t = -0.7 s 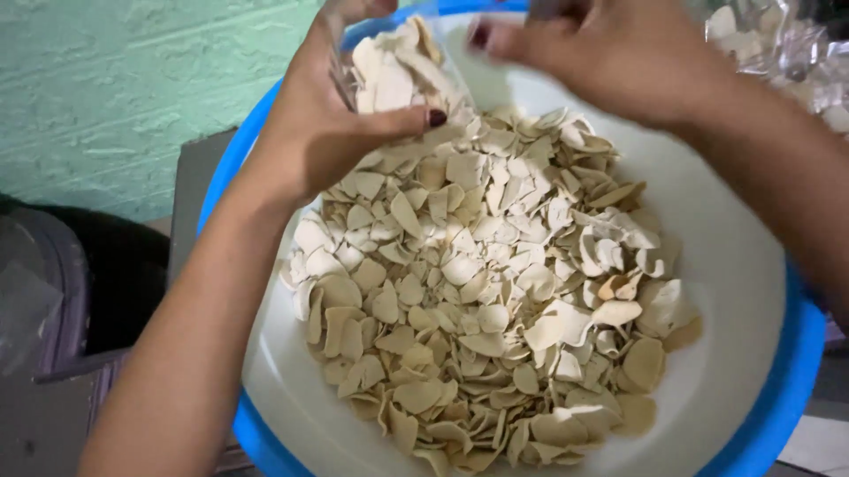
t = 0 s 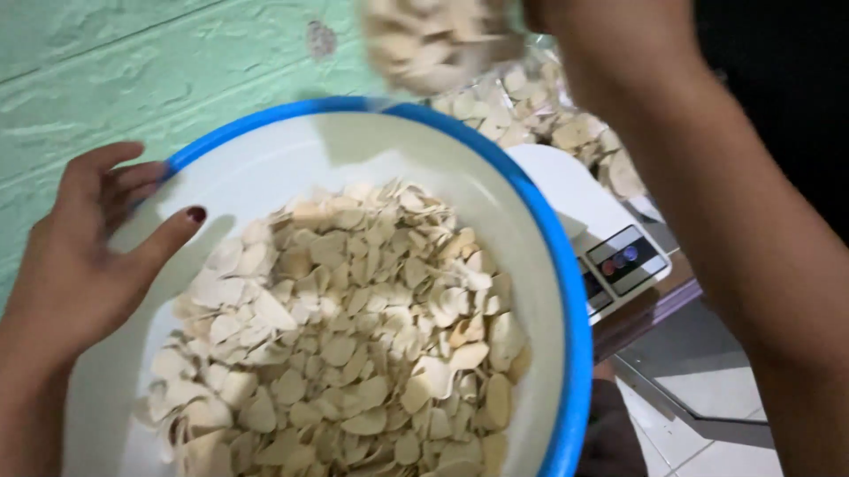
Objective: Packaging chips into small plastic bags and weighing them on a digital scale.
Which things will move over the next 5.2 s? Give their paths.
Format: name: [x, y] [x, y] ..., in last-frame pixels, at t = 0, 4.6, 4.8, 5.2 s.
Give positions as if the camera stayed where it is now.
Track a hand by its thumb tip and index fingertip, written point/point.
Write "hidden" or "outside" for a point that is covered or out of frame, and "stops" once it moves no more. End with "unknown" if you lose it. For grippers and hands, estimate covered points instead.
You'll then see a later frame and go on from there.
metal spoon: hidden [500, 324] [559, 325] [621, 277]
left hand: [192, 221]/[136, 155] outside outside [123, 433]/[136, 457]

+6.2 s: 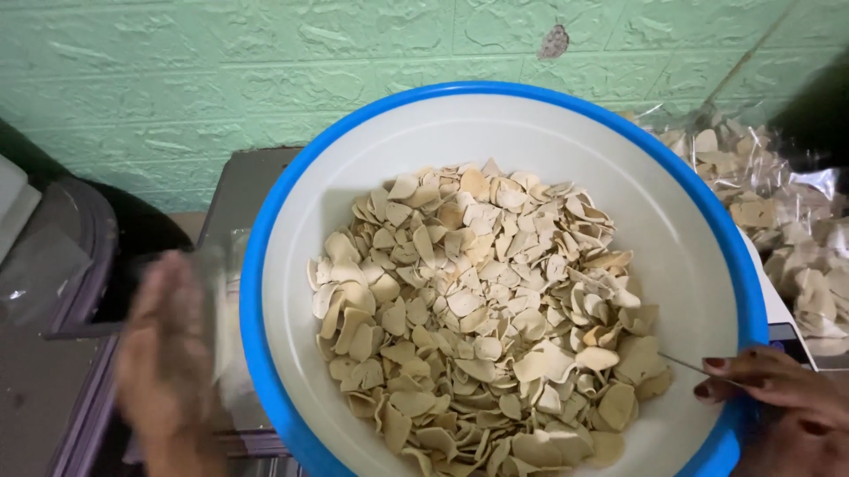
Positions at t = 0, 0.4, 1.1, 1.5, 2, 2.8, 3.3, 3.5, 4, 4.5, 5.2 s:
metal spoon: [685, 366] [653, 284] [571, 76] [568, 104] [520, 159] [514, 187] [519, 199] [518, 217] [527, 218] [493, 265] [515, 310]
small clear plastic bag: [212, 305] [400, 149] [509, 146] [500, 153] [497, 170] [503, 179] [500, 171] [498, 180] [477, 187] [453, 196] [457, 216]
left hand: [155, 324]/[160, 275] [291, 148]/[356, 91] [470, 145]/[497, 75] [484, 168]/[496, 111] [487, 187]/[509, 131] [480, 202]/[508, 120] [439, 214]/[496, 129] [484, 249]/[508, 134] [479, 237]/[497, 182] [447, 205]/[440, 147] [451, 220]/[464, 197]
right hand: [822, 418]/[754, 378] [721, 193]/[706, 192] [538, 112]/[545, 124] [555, 158]/[523, 171] [501, 191]/[492, 178] [506, 209]/[494, 159] [529, 197]/[504, 132] [533, 207]/[498, 143] [519, 177]/[515, 153] [548, 231]/[542, 244] [545, 270]/[556, 290]

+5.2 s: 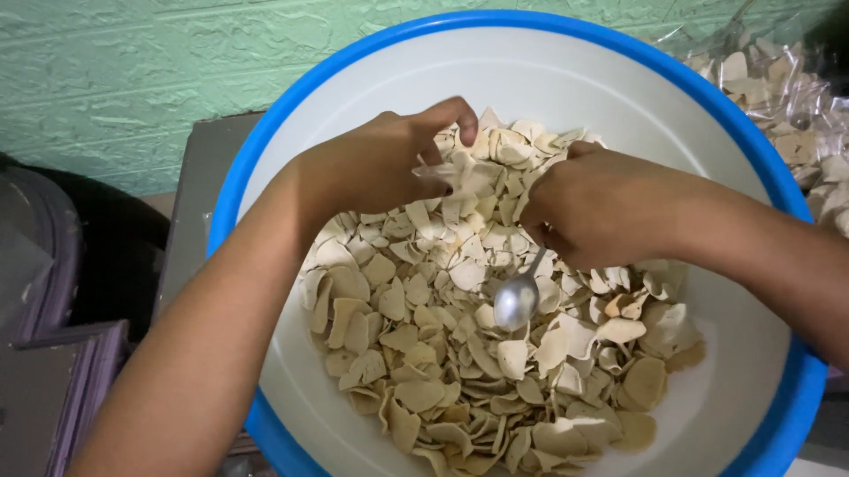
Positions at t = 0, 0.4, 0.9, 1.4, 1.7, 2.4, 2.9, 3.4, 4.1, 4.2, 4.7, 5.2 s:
metal spoon: [527, 281] [527, 300] [528, 291] [540, 321] [546, 324] [531, 207] [539, 164] [551, 159] [526, 197] [520, 200] [511, 198] [521, 243]
small clear plastic bag: [454, 179] [456, 181] [463, 201] [468, 199] [462, 188] [474, 175] [475, 179] [480, 188] [480, 186] [485, 184] [495, 176] [474, 160]
left hand: [447, 184]/[460, 155] [431, 183]/[453, 169] [412, 187]/[472, 194] [441, 198]/[450, 195] [410, 176]/[438, 184] [452, 158]/[414, 187] [448, 177]/[428, 200] [481, 173]/[422, 192] [452, 161]/[478, 176] [447, 166]/[479, 181] [437, 175]/[489, 171] [397, 145]/[457, 135]
right hand: [559, 233]/[573, 256] [552, 250]/[565, 274] [561, 244]/[577, 264] [551, 286]/[548, 302] [564, 292]/[565, 306] [560, 148]/[632, 170] [575, 112]/[655, 143] [586, 115]/[639, 150] [562, 152]/[625, 180] [557, 163]/[608, 190] [548, 183]/[559, 192] [577, 204]/[586, 224]

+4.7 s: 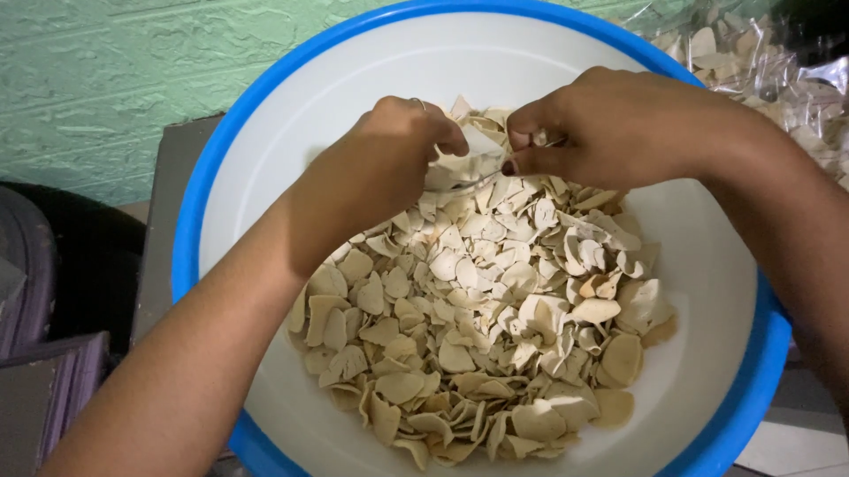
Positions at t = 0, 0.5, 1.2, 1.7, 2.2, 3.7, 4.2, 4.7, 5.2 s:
metal spoon: [478, 183] [492, 227] [526, 235] [516, 201] [537, 261] [517, 291] [489, 236] [473, 211] [496, 252]
small clear plastic bag: [462, 162] [441, 147] [438, 159] [441, 157] [439, 158] [445, 173] [444, 181] [447, 181] [447, 171]
left hand: [403, 163]/[456, 157] [362, 135]/[423, 123] [408, 165]/[427, 108] [369, 138]/[438, 125] [384, 142]/[440, 125] [398, 156]/[448, 142] [396, 162]/[451, 152] [386, 165]/[453, 155] [392, 156]/[448, 147]
right hand: [512, 165]/[526, 174] [543, 185]/[555, 205] [605, 175]/[592, 198] [604, 154]/[586, 175] [601, 201]/[596, 218] [544, 240]/[569, 257] [539, 215]/[534, 202] [539, 183]/[556, 197] [529, 215]/[545, 223]

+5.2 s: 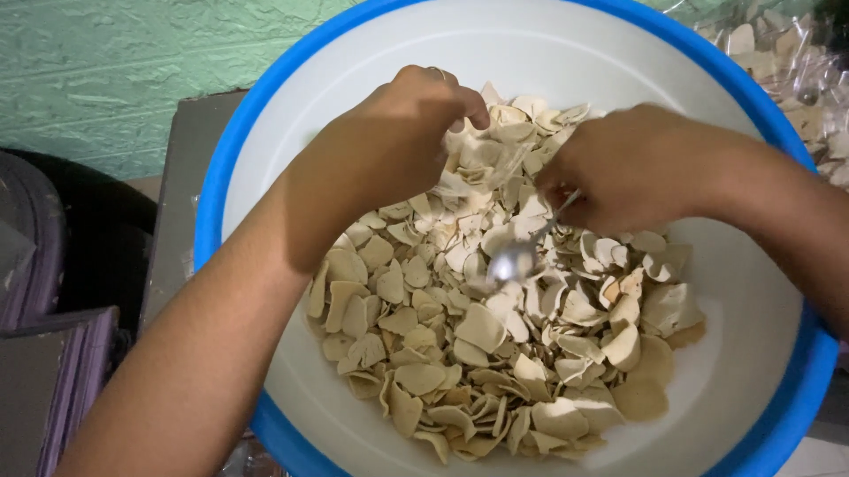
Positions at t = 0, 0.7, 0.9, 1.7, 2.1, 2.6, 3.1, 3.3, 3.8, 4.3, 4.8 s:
metal spoon: [525, 248] [536, 285] [534, 289] [515, 264] [510, 210] [508, 192] [515, 231] [495, 242] [493, 299] [492, 292] [504, 306]
small clear plastic bag: [480, 162] [478, 163] [476, 162] [480, 168] [491, 167] [487, 181] [476, 163] stops
left hand: [425, 143]/[482, 137] [429, 144]/[483, 136] [423, 142]/[481, 135] [436, 151]/[491, 140] [446, 167]/[503, 142] [452, 170]/[501, 152] [424, 144]/[474, 131] [424, 146]/[474, 131] stops
right hand: [564, 211]/[578, 221] [551, 272]/[561, 274] [546, 280]/[565, 280] [548, 208]/[581, 220] [554, 163]/[611, 167] [551, 149]/[636, 159] [567, 195]/[593, 205] [537, 212]/[556, 221] [527, 268]/[542, 271] [527, 253]/[546, 259] [538, 274]/[551, 280]

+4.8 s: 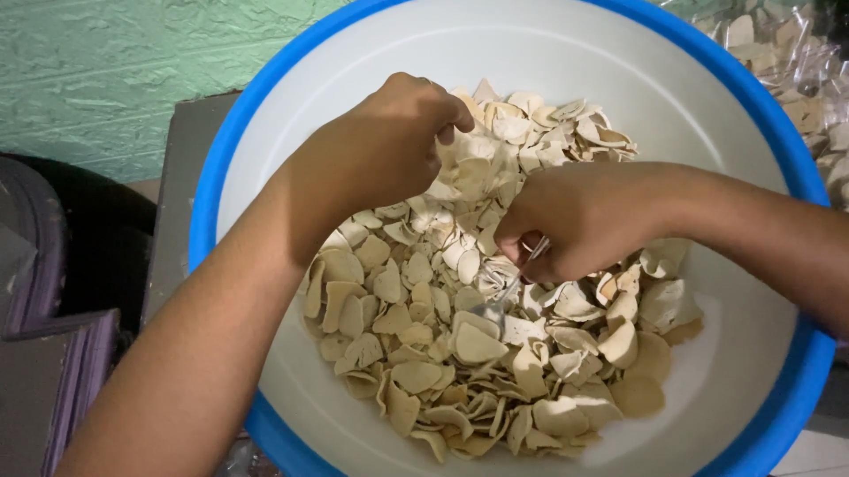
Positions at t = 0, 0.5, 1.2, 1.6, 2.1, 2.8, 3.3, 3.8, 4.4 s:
metal spoon: [499, 305] [499, 235] [523, 254] [469, 241] [443, 286] [466, 316] [461, 296] [494, 179] [469, 238]
left hand: [419, 145]/[463, 134] [423, 152]/[478, 140] [420, 144]/[473, 137] [423, 144]/[467, 130] [420, 137]/[464, 117] [419, 141]/[465, 121] [425, 143]/[468, 126] [445, 156]/[476, 138] [420, 141]/[472, 127]
right hand: [532, 273]/[546, 279] [535, 194]/[567, 203] [556, 202]/[613, 202] [525, 205]/[543, 227] [496, 264]/[512, 273] [501, 289]/[480, 296] [510, 238]/[540, 265] [544, 117]/[621, 141] [526, 200]/[555, 221]

